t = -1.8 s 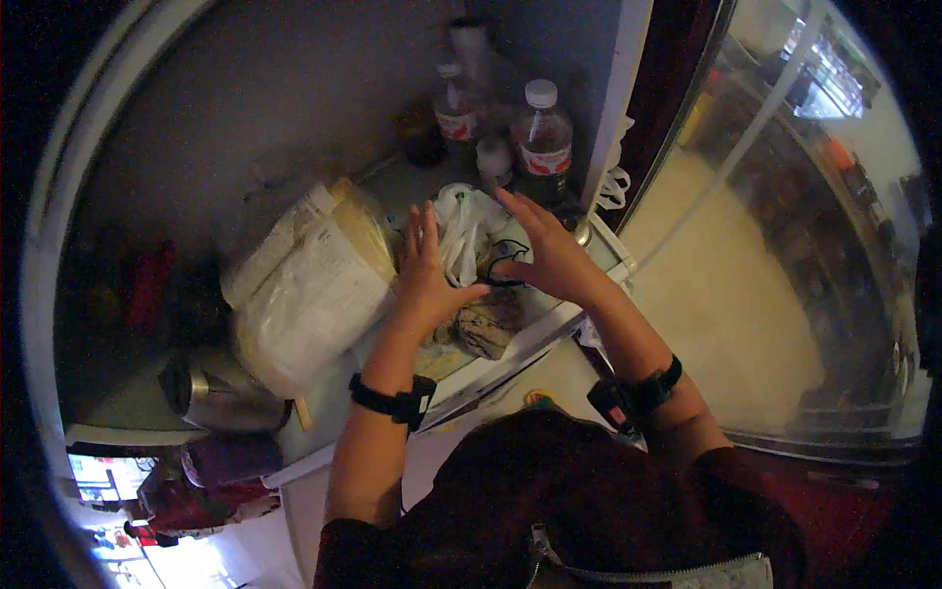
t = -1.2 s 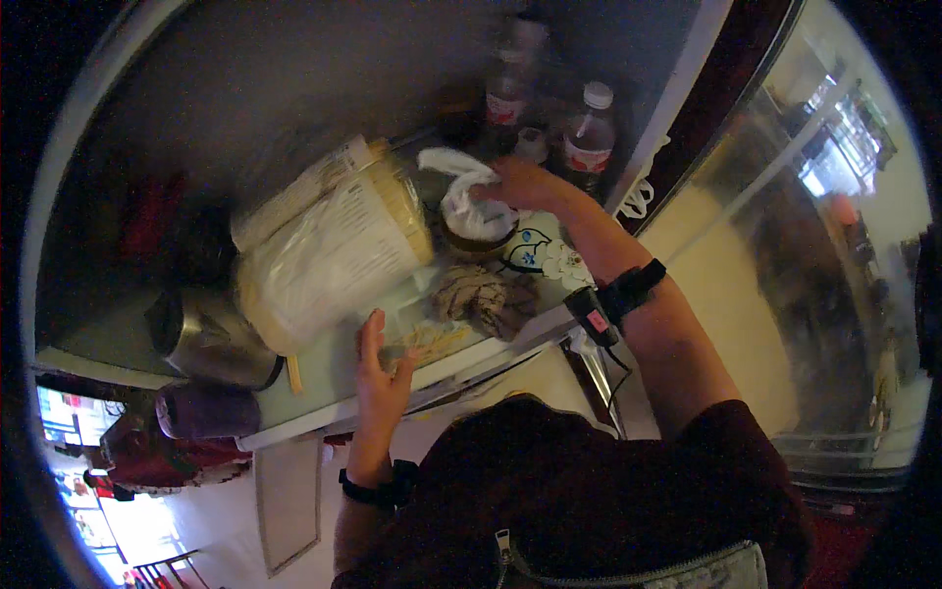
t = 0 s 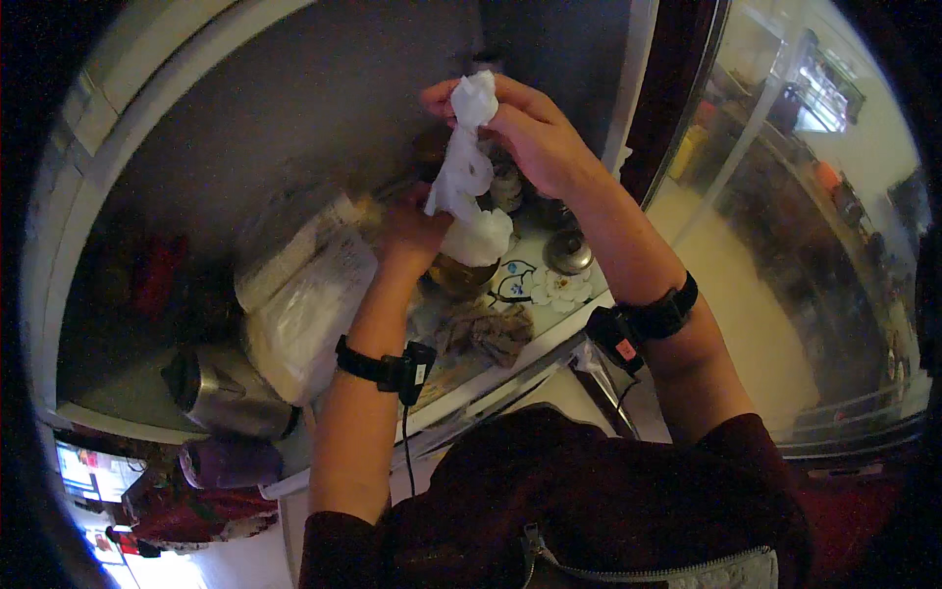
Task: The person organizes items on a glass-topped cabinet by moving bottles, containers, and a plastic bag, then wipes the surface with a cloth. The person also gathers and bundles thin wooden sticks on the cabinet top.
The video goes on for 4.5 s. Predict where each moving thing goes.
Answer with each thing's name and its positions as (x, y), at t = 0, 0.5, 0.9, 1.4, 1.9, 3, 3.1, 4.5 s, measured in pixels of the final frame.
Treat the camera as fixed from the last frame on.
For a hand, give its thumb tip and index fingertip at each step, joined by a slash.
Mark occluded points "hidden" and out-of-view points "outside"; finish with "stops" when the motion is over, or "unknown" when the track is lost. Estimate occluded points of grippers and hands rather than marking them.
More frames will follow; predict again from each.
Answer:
white plastic bag with green print: (468, 184) (446, 207) (452, 217) (470, 227) (466, 208) (490, 265) (495, 266) (490, 275)
left hand: (446, 211)/(430, 197) (434, 236)/(420, 226) (399, 238)/(388, 235) (414, 248)/(393, 213) (442, 252)/(416, 226) (497, 331)/(501, 311) (505, 337)/(509, 318) (489, 349)/(492, 335)
right hand: (469, 112)/(435, 100) (494, 215)/(496, 174) (502, 204)/(498, 186) (550, 208)/(524, 163) (493, 223)/(490, 208) (485, 264)/(488, 261) (484, 265)/(486, 261) (477, 249)/(473, 241)

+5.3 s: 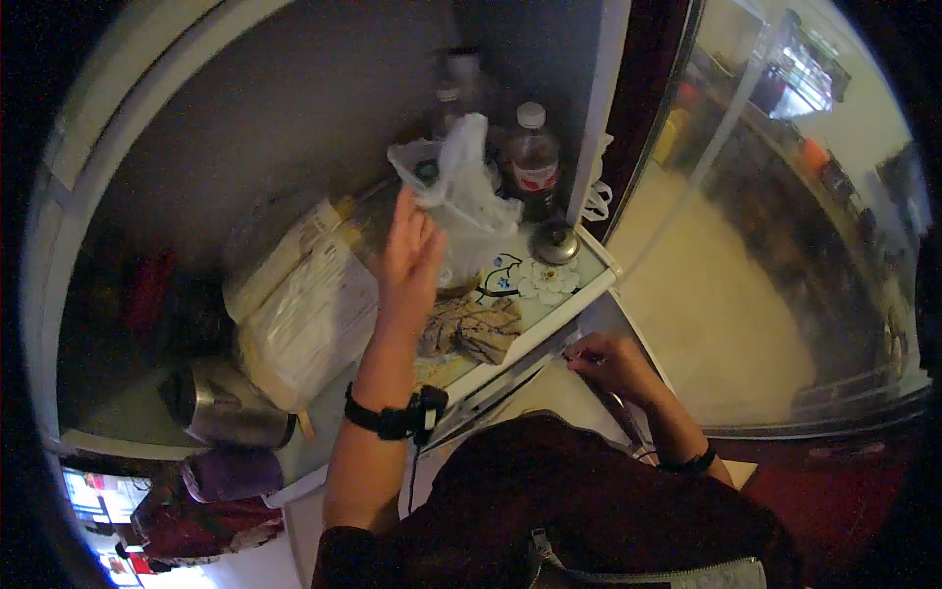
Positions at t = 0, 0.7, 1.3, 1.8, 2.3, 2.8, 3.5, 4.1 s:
white plastic bag with green print: (456, 203) (451, 223) (451, 223) (451, 223) (451, 223) (436, 202) (386, 172) (386, 172)
amber bowl-shaped container: hidden (451, 286) (451, 286) (451, 286) (440, 268) (431, 252) (397, 221) hidden
brown patterned cloth: (471, 327) (471, 327) (471, 327) (480, 321) (476, 316) (519, 300) (469, 275) (380, 381)
left hand: (441, 236)/(433, 208) (467, 364)/(464, 354) (422, 386)/(417, 367) (445, 335)/(445, 312) (450, 320)/(440, 287) (443, 272)/(434, 258) (389, 368)/(385, 350) (408, 433)/(354, 392)
right hand: (575, 364)/(573, 355) (555, 407)/(551, 401) outside outside (492, 325)/(467, 277) (524, 308)/(508, 275) (486, 305)/(464, 269) (394, 377)/(366, 363)

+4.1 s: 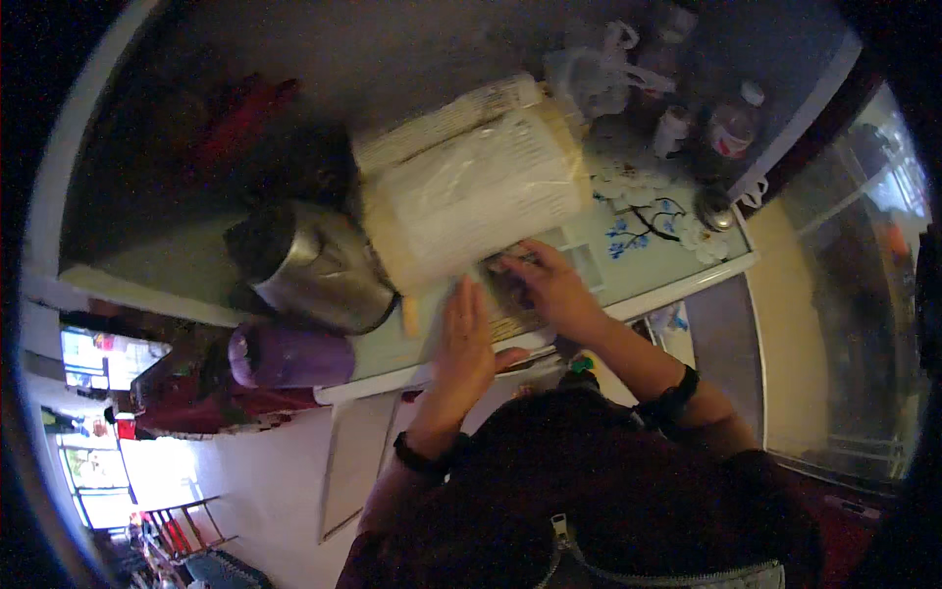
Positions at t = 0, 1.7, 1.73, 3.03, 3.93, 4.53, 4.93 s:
brown patterned cloth: (512, 284) (595, 280) (595, 280) (589, 263) (598, 258) stops
purple water bottle: (291, 356) (291, 356) (291, 356) (291, 356) (318, 365) (642, 172) (632, 115)
left hand: (520, 349)/(476, 289) (437, 291)/(399, 280) (436, 289)/(400, 278) (392, 378)/(368, 368) (374, 378)/(298, 368) (408, 362)/(375, 330) (383, 360)/(360, 344)
right hand: (528, 284)/(505, 260) (578, 230)/(576, 153) (568, 230)/(566, 150) (607, 275)/(586, 236) (524, 393)/(521, 297) (605, 211)/(680, 141) (616, 126)/(660, 93)

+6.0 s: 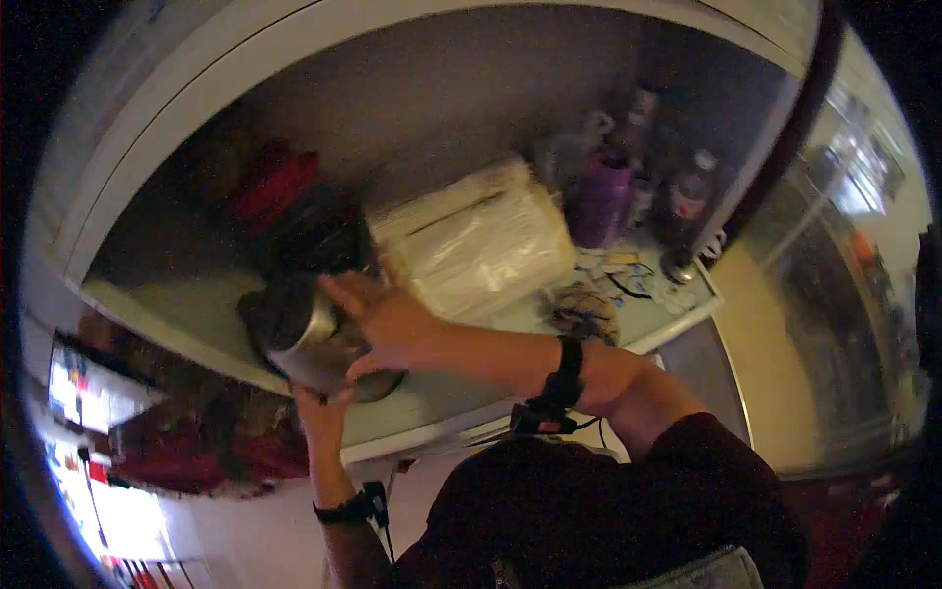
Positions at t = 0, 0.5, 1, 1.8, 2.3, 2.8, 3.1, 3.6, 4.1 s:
brown patterned cloth: (583, 312) (583, 312) (583, 312) (567, 318) (502, 339) (459, 344) (561, 313) (552, 327) (486, 396)
stainless steel kettle: (319, 336) (538, 271) (672, 264) (650, 235) stops
bunch of thin wooden sticks: (513, 375) (513, 375) (513, 375) (513, 375) (487, 381) (434, 398) stops
left hand: (348, 391)/(302, 364) (509, 385)/(441, 304) (645, 331)/(609, 254) (365, 432)/(348, 413) (342, 440)/(325, 416) (338, 445)/(317, 422) (333, 464)/(307, 443) (339, 465)/(309, 449) (350, 464)/(312, 448)
right hand: (358, 374)/(330, 271) (568, 381)/(640, 210) (685, 316)/(714, 242) (565, 340)/(571, 294) (509, 341)/(513, 331) (469, 356)/(462, 341) (559, 303)/(556, 284) (562, 321)/(550, 296) (502, 414)/(488, 388)

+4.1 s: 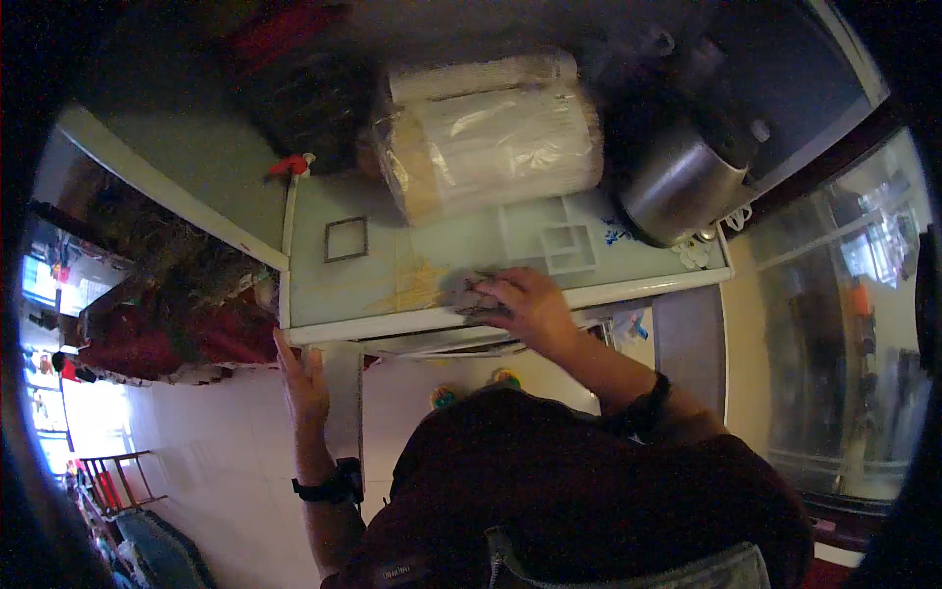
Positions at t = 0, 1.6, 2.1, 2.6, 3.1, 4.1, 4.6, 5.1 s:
brown patterned cloth: (477, 296) (484, 252) (490, 252) (490, 253) (375, 248) (353, 260) (344, 235) (311, 206)
bunch of thin wooden sticks: (415, 286) (415, 286) (415, 286) (415, 286) (329, 288) (290, 291) (263, 294) (263, 294)
left hand: (312, 351)/(275, 328) (280, 322)/(265, 299) (298, 308)/(283, 284) (334, 316)/(331, 297) (322, 293)/(316, 266) (345, 297)/(319, 260) (363, 308)/(315, 256) (360, 308)/(311, 256)
right hand: (488, 321)/(481, 288) (500, 258)/(487, 223) (504, 260)/(490, 226) (506, 259)/(491, 225) (398, 240)/(368, 216) (379, 247)/(353, 226) (357, 238)/(339, 223) (318, 201)/(304, 182)

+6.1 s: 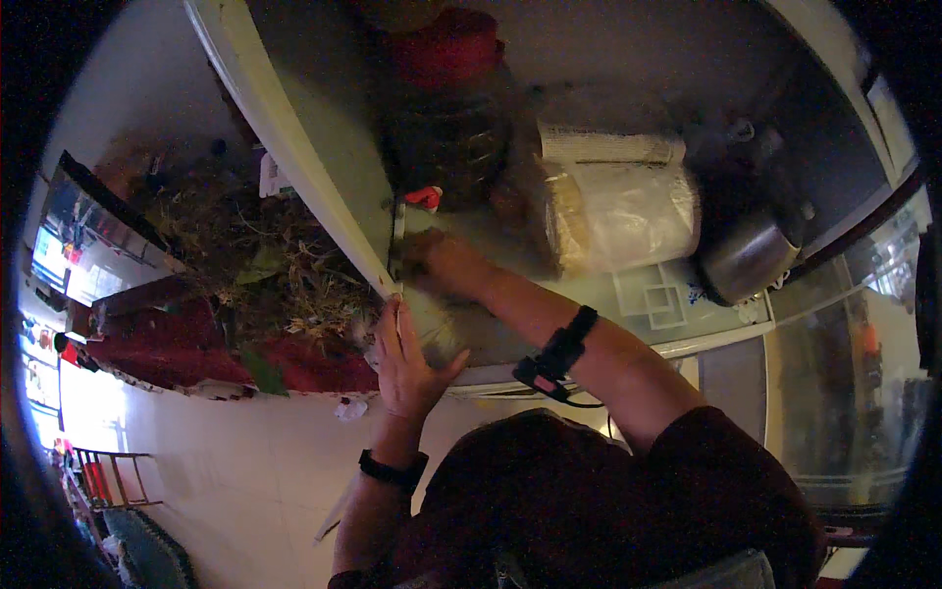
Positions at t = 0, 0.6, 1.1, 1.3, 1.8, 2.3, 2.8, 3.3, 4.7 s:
brown patterned cloth: (412, 262) (404, 272) (434, 232) (435, 263) (514, 246) (480, 236) (426, 266) (503, 231) (470, 278)
small round brown jar: (508, 202) (508, 202) (508, 202) (508, 202) (508, 202) (463, 215) (421, 229) (414, 235) (414, 235)
left hand: (460, 349)/(404, 299) (437, 340)/(372, 301) (440, 339)/(377, 296) (441, 338)/(375, 296) (443, 340)/(375, 297) (440, 338)/(378, 296) (440, 336)/(378, 295) (438, 336)/(380, 296) (421, 331)/(381, 298)
right hand: (423, 278)/(400, 259) (416, 282)/(401, 276) (444, 257)/(423, 240) (452, 274)/(426, 264) (495, 262)/(493, 254) (466, 237)/(476, 200) (432, 281)/(422, 258) (494, 215)/(494, 203) (472, 286)/(446, 290)

